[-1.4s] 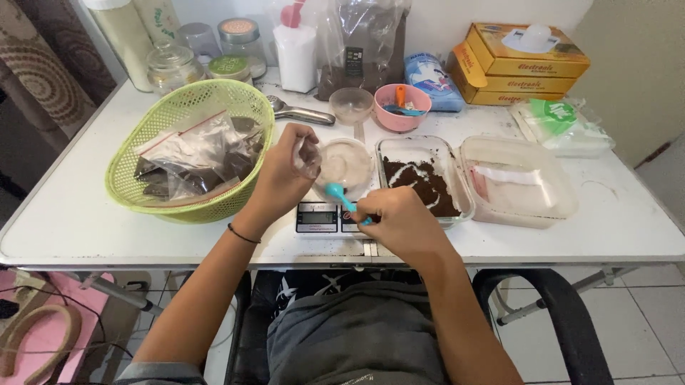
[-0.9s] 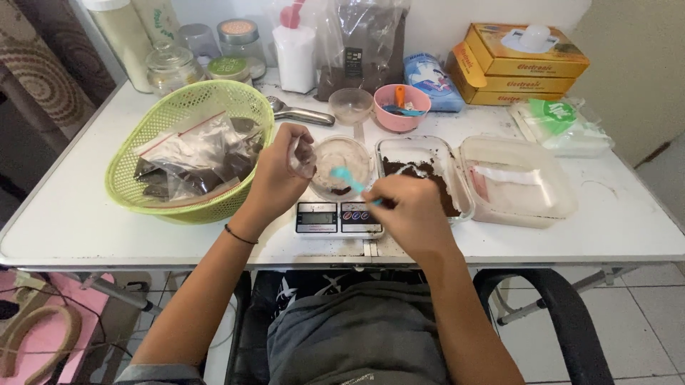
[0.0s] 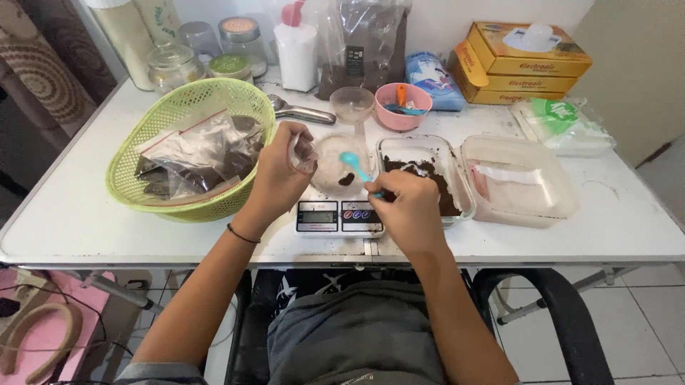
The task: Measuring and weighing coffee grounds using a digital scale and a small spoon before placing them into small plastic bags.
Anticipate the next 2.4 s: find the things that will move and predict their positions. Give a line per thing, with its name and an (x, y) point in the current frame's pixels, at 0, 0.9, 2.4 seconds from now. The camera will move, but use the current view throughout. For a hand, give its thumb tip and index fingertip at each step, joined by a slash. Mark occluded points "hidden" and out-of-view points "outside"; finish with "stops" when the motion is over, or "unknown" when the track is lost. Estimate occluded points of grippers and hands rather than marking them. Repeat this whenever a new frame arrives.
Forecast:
small turquoise spoon: (359, 170) (402, 188) (396, 211)
right hand: (368, 191)/(369, 193) (416, 191)/(413, 190) (372, 164)/(375, 165)

